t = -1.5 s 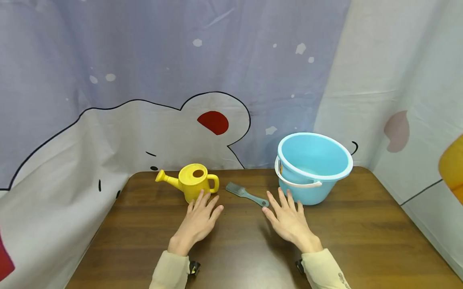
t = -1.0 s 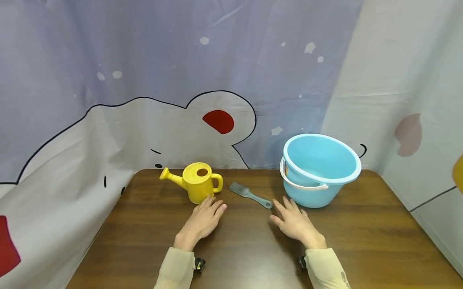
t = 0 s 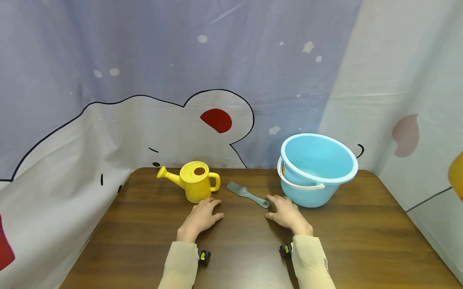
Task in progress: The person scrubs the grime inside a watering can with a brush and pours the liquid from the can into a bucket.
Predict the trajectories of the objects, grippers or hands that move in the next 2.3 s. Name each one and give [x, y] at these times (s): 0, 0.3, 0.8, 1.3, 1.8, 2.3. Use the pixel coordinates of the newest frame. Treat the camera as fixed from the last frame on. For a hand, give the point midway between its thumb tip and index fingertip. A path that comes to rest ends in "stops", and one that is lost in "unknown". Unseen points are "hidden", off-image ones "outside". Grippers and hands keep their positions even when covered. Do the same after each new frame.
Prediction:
left hand: [222, 207] [222, 200] [220, 187] [219, 180] [220, 177] [221, 176]
right hand: [265, 204] [260, 201] [255, 195] [251, 195] [253, 199] [254, 201]

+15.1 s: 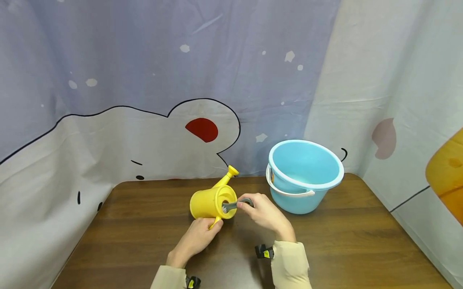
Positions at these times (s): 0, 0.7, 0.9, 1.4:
right hand: [236, 204] [227, 207] [227, 209] [234, 205]

